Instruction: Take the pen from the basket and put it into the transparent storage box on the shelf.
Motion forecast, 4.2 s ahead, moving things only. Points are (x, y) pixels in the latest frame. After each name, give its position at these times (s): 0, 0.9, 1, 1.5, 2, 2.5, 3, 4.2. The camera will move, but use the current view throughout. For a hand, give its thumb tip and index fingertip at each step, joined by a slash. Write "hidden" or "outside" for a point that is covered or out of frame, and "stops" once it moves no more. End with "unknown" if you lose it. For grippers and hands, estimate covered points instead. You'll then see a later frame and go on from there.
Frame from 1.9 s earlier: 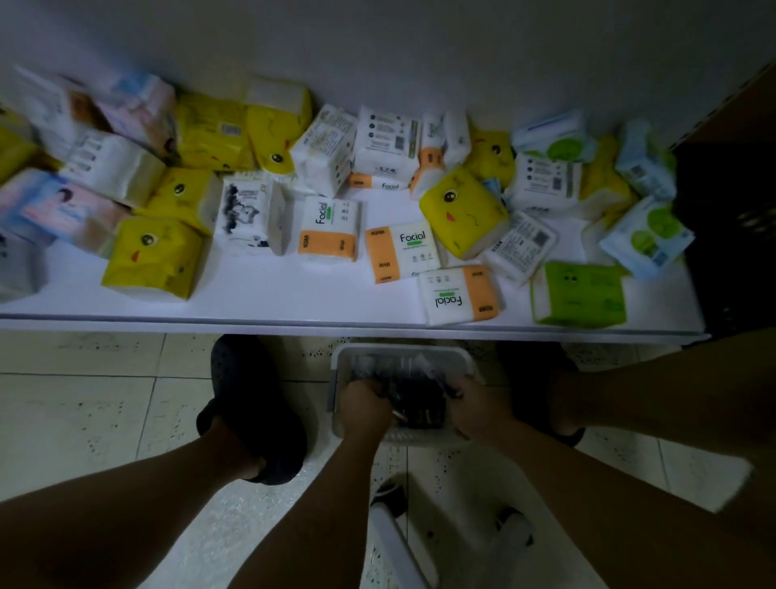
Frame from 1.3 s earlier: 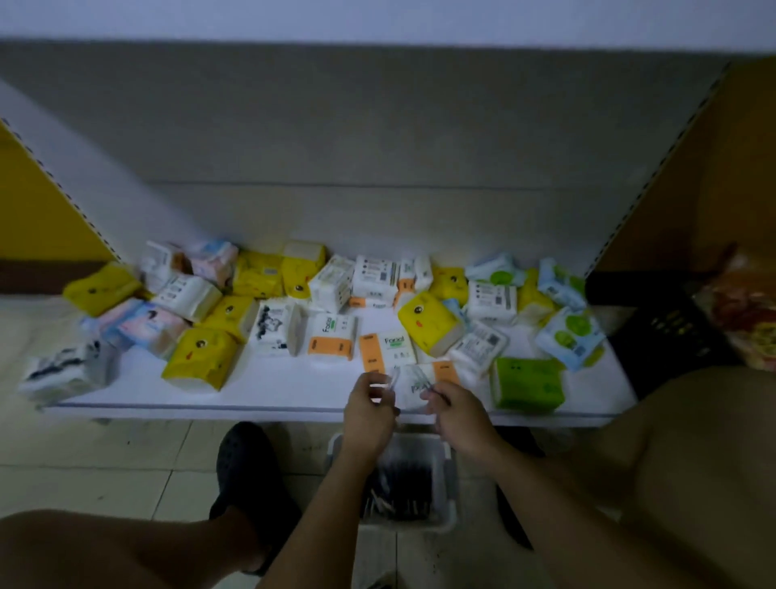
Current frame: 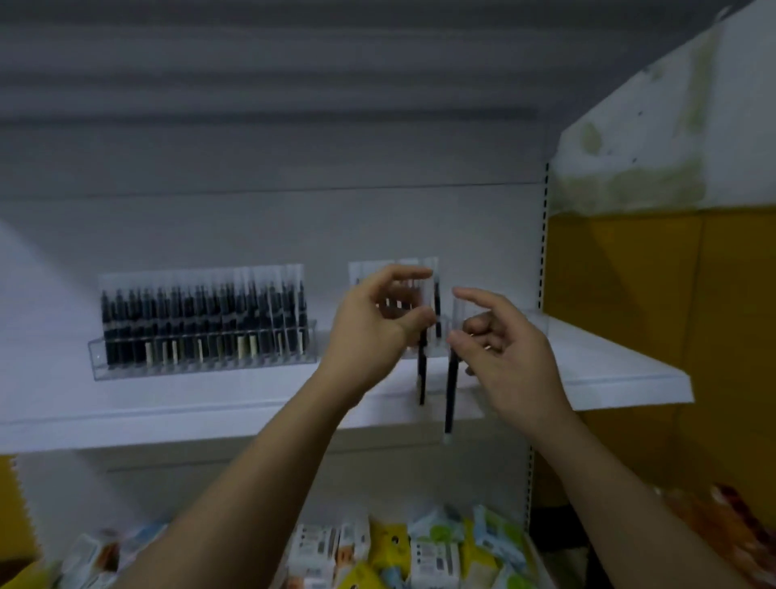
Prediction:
black pen with clear cap: (423, 346) (432, 262) (432, 263) (429, 290) (431, 297) (428, 297) hidden hidden
black pen with clear cap: (452, 370) (451, 269) (455, 271) (440, 291) (440, 300) (438, 298) (438, 298) hidden
left hand: (432, 309)/(433, 272) (438, 237)/(434, 219) (439, 240)/(435, 220) (426, 256)/(422, 241) (433, 264)/(434, 252) (419, 271)/(422, 233) (338, 400)/(333, 360) outside
right hand: (449, 330)/(452, 288) (455, 244)/(465, 220) (459, 246)/(468, 220) (438, 283)/(434, 238) (443, 291)/(434, 245) (432, 304)/(444, 250) (350, 401)/(349, 355) outside

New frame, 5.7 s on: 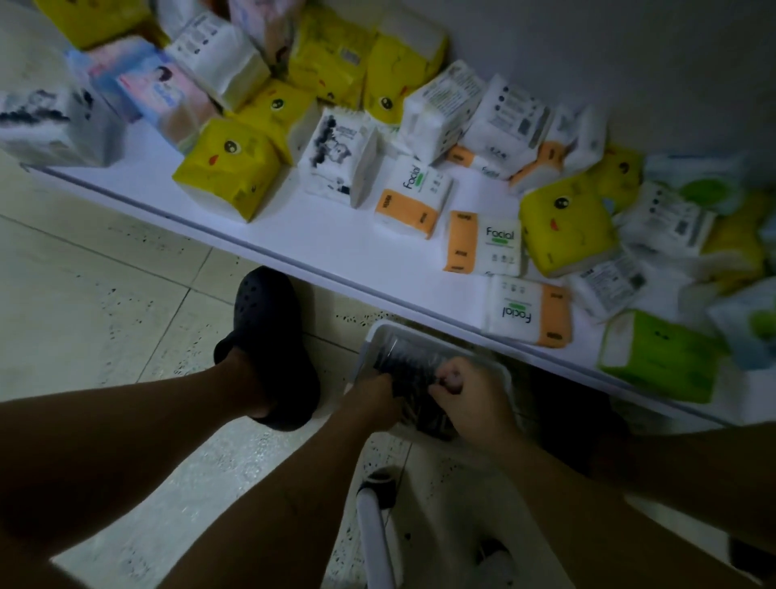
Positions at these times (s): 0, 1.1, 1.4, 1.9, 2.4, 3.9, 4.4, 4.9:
black pen with clear cap: hidden hidden hidden (433, 342) (676, 245) hidden hidden hidden
black pen with clear cap: hidden hidden hidden (490, 386) outside hidden hidden hidden
left hand: (402, 398)/(396, 398) (407, 394)/(402, 400) (423, 407)/(406, 351) (448, 346)/(445, 353) (755, 216)/(760, 249) unknown
right hand: (430, 383)/(436, 382) (460, 413)/(462, 412) (451, 416)/(439, 400) (499, 383)/(477, 384) outside/(725, 284) unknown

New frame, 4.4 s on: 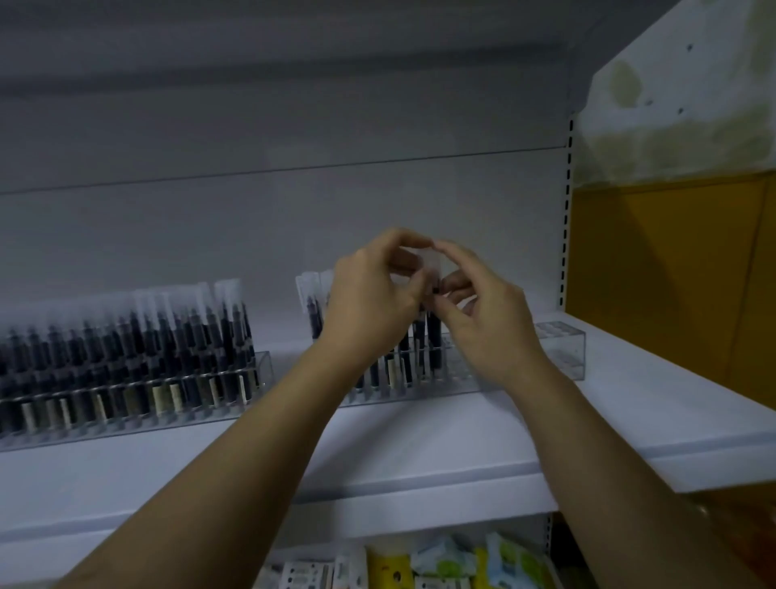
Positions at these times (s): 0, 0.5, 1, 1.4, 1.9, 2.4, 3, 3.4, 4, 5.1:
left hand: (434, 265)/(433, 242) (422, 273)/(411, 258) (407, 314)/(405, 262) (324, 443)/(317, 391) outside outside outside outside outside outside
right hand: (428, 291)/(431, 236) (433, 315)/(437, 230) (432, 337)/(447, 249) (347, 439)/(351, 352) outside outside outside outside outside outside

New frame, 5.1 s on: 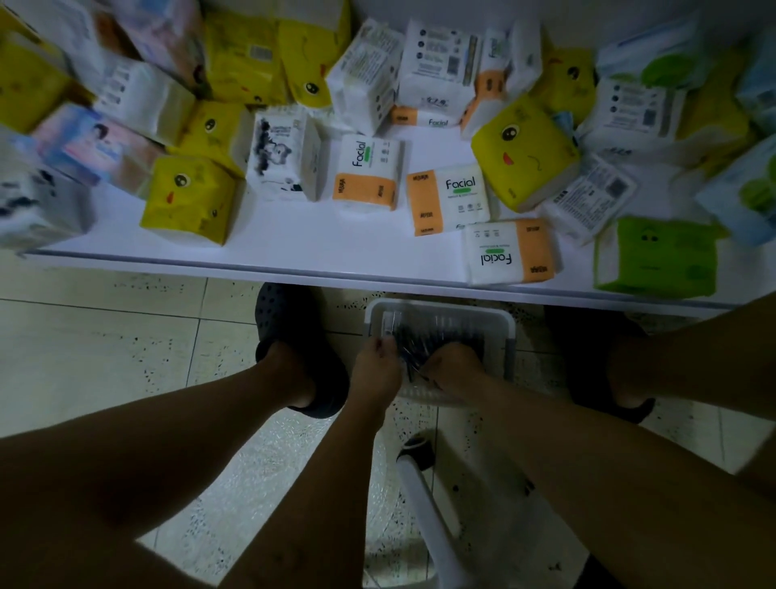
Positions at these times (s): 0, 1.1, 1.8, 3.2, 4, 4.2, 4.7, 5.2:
left hand: (389, 336)/(402, 347) (758, 157)/outside unknown
right hand: (425, 378)/(430, 387) (748, 245)/(734, 242) unknown

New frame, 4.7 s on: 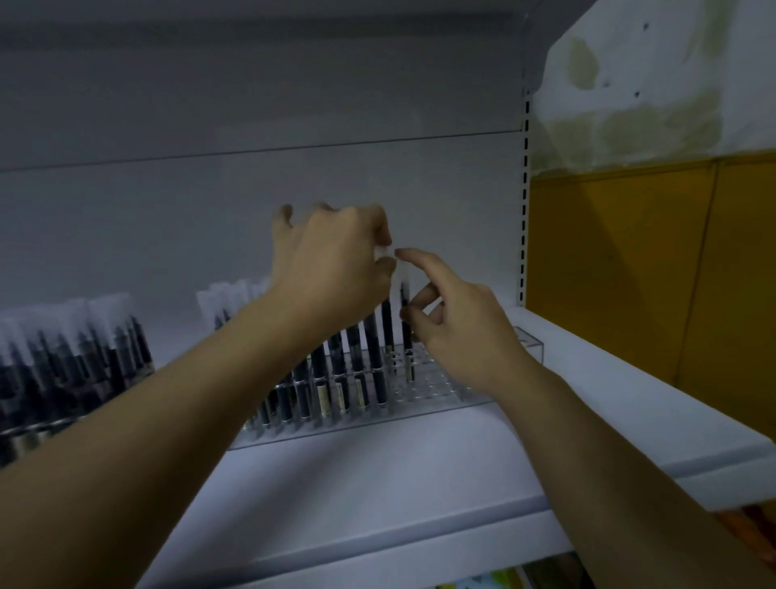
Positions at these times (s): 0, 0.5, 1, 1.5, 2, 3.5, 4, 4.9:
left hand: (393, 251)/(384, 239) (397, 284)/(391, 230) (298, 410)/(281, 304) outside outside outside outside outside
right hand: (403, 304)/(393, 245) (400, 312)/(404, 229) (320, 423)/(333, 289) outside outside outside outside outside

